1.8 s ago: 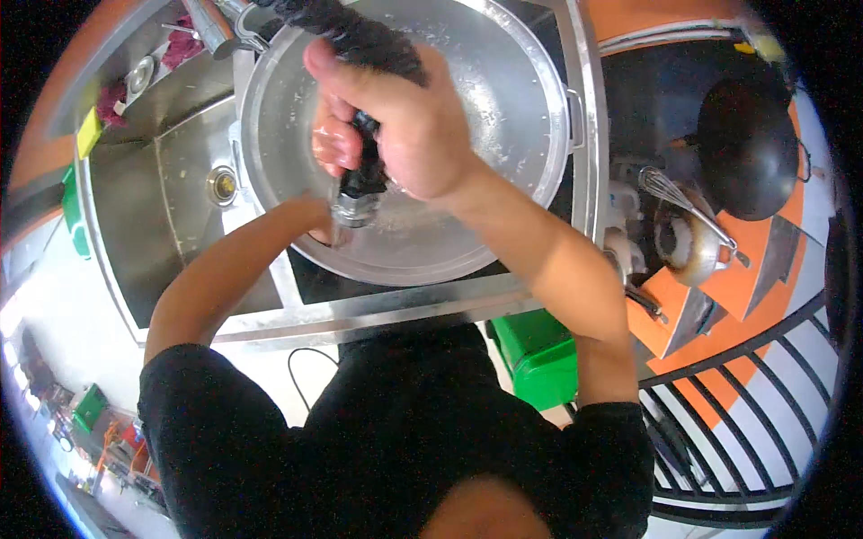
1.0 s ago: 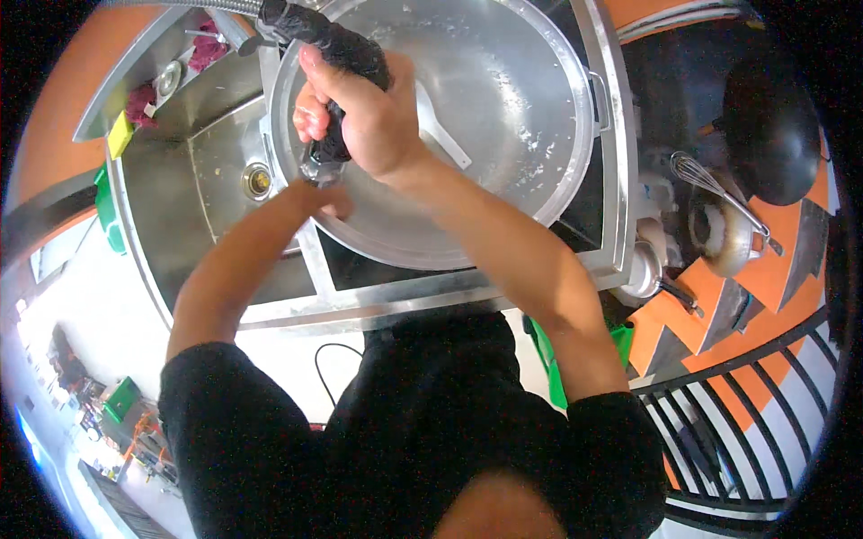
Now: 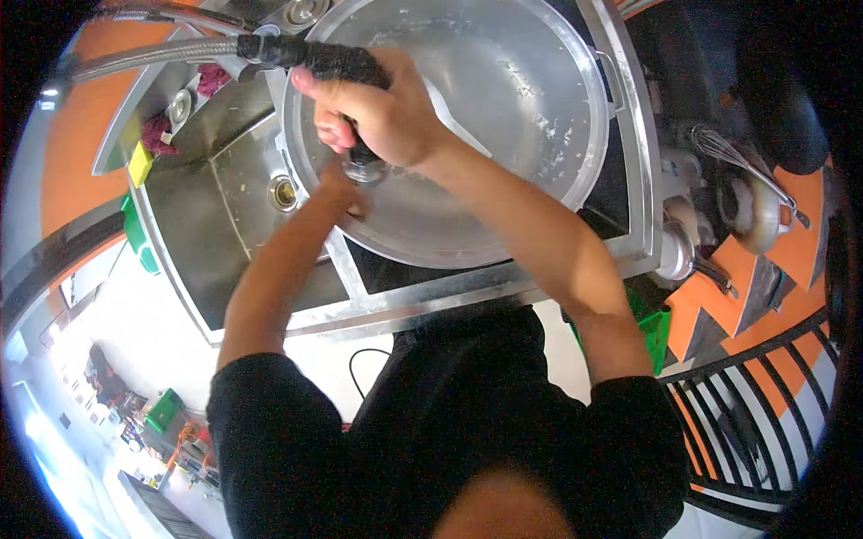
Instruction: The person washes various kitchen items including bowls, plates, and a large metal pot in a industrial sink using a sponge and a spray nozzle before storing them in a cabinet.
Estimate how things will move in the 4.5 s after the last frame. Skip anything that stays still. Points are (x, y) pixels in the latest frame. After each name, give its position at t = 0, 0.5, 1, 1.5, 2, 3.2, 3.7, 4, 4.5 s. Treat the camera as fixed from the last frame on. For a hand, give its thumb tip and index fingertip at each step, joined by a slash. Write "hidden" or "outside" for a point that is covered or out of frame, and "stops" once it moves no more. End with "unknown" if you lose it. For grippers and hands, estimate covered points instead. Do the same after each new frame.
black spray nozzle: (356, 94) (344, 79) (336, 56) outside outside (506, 13) (479, 39) (487, 19) (496, 24)
left hand: (375, 208)/(373, 190) (360, 152)/(354, 147) (369, 131)/(365, 113) (417, 183)/(417, 156) (398, 47)/(418, 18) (594, 175)/(587, 149) (578, 201)/(578, 179) (614, 141)/(606, 119) (612, 146)/(606, 115)
right hand: (297, 95)/(329, 124) (287, 83)/(310, 109) (294, 76)/(302, 77) outside outside (417, 26)/(468, 42) (406, 51)/(448, 72) (416, 50)/(450, 54) (413, 46)/(457, 56)

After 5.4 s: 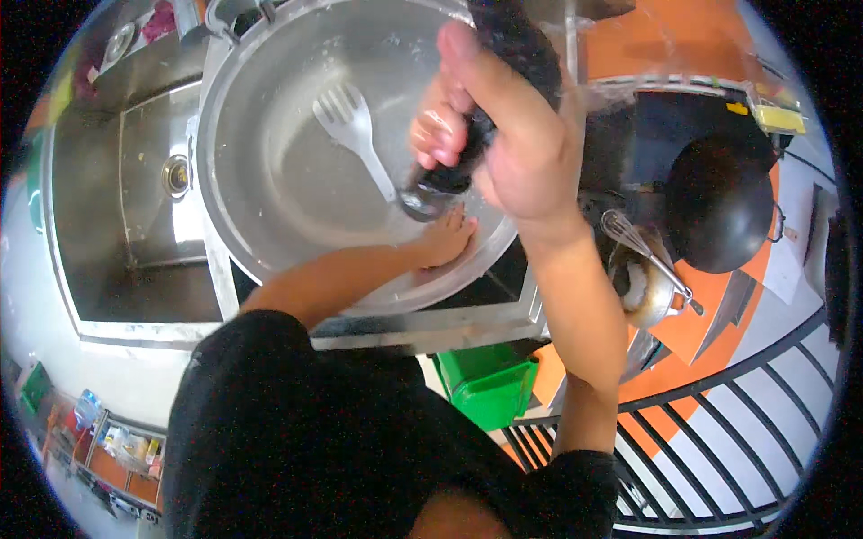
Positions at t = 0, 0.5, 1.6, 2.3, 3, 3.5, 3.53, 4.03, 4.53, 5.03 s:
black spray nozzle: (483, 115) (400, 142) (324, 32) (250, 119) (329, 111) (384, 45) (383, 49) (458, 14) (401, 70) (446, 119)
white slotted plastic spatula: (356, 136) (356, 136) (356, 136) (356, 136) (334, 111) (317, 94) (320, 96) (447, 164) (358, 185) (392, 153)
left hand: (462, 234)/(459, 225) (396, 267)/(392, 265) (297, 221)/(291, 202) (286, 48)/(313, 44) (474, 157)/(461, 126) (336, 122)/(337, 99) (342, 117)/(340, 94) (428, 215)/(440, 197) (320, 183)/(316, 145) (434, 249)/(437, 231)
right hand: (463, 28)/(467, 104) (337, 123)/(366, 157) (272, 36)/(279, 78) (220, 125)/(244, 116) (298, 135)/(319, 105) (358, 56)/(362, 48) (358, 56)/(362, 50) (391, 22)/(409, 33) (362, 31)/(382, 87) (413, 31)/(421, 105)

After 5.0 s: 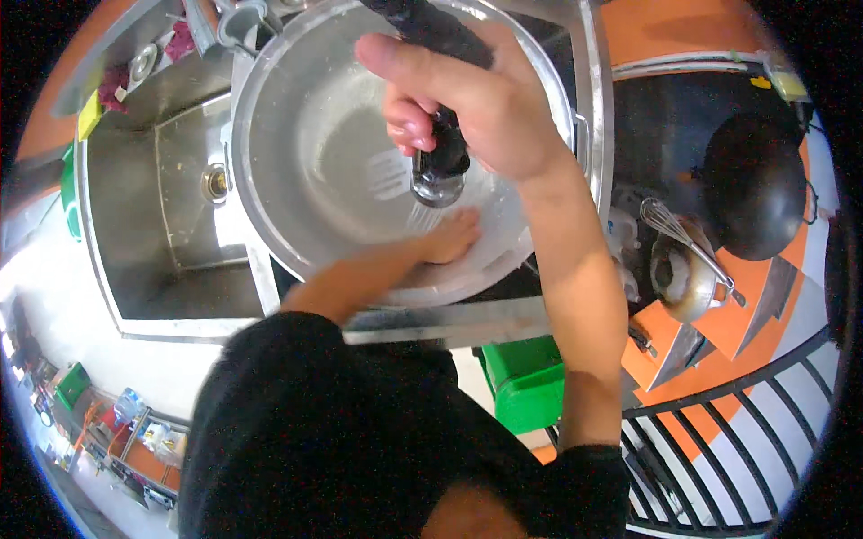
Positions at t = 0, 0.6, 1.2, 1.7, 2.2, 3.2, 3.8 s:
black spray nozzle: (442, 101) (357, 117) (374, 70) (456, 41) (407, 37) (456, 55) (494, 54)
white slotted plastic spatula: (402, 172) (402, 172) (402, 172) (402, 172) (402, 172) (338, 104) (406, 143)
left hand: (471, 242)/(475, 224) (388, 268)/(384, 248) (335, 215)/(328, 196) (365, 102)/(369, 74) (444, 85)/(428, 69) (496, 117)/(480, 87) (404, 214)/(423, 188)
right hand: (394, 23)/(418, 91) (336, 60)/(363, 130) (333, 48)/(327, 81) (412, 51)/(418, 32) (408, 23)/(429, 55) (444, 37)/(477, 71) (448, 40)/(461, 61)

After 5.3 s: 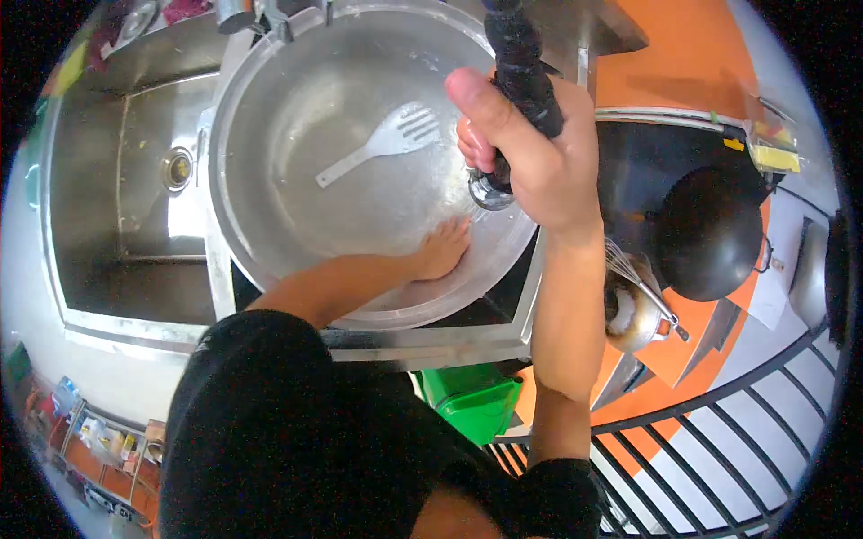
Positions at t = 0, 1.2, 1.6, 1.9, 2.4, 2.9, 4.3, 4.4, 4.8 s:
black spray nozzle: (512, 121) (485, 126) (465, 122) (450, 127) (470, 122) (468, 136) (493, 117) (472, 122) (489, 105)
white slotted plastic spatula: (380, 143) (399, 182) (326, 225) (317, 210) (297, 178) (271, 134) stops
left hand: (465, 250)/(467, 236) (442, 167)/(446, 131) (398, 225)/(418, 211) (380, 99)/(374, 78) (409, 107)/(402, 76) (416, 88)/(383, 59) (455, 98)/(440, 88) (463, 113)/(457, 93) (378, 120)/(383, 91)
right hand: (459, 94)/(490, 138) (487, 114)/(473, 147) (484, 92)/(479, 130) (465, 109)/(452, 151) (497, 116)/(488, 158) (498, 126)/(485, 167) (501, 108)/(497, 143) (490, 109)/(490, 146) (501, 86)/(497, 115)

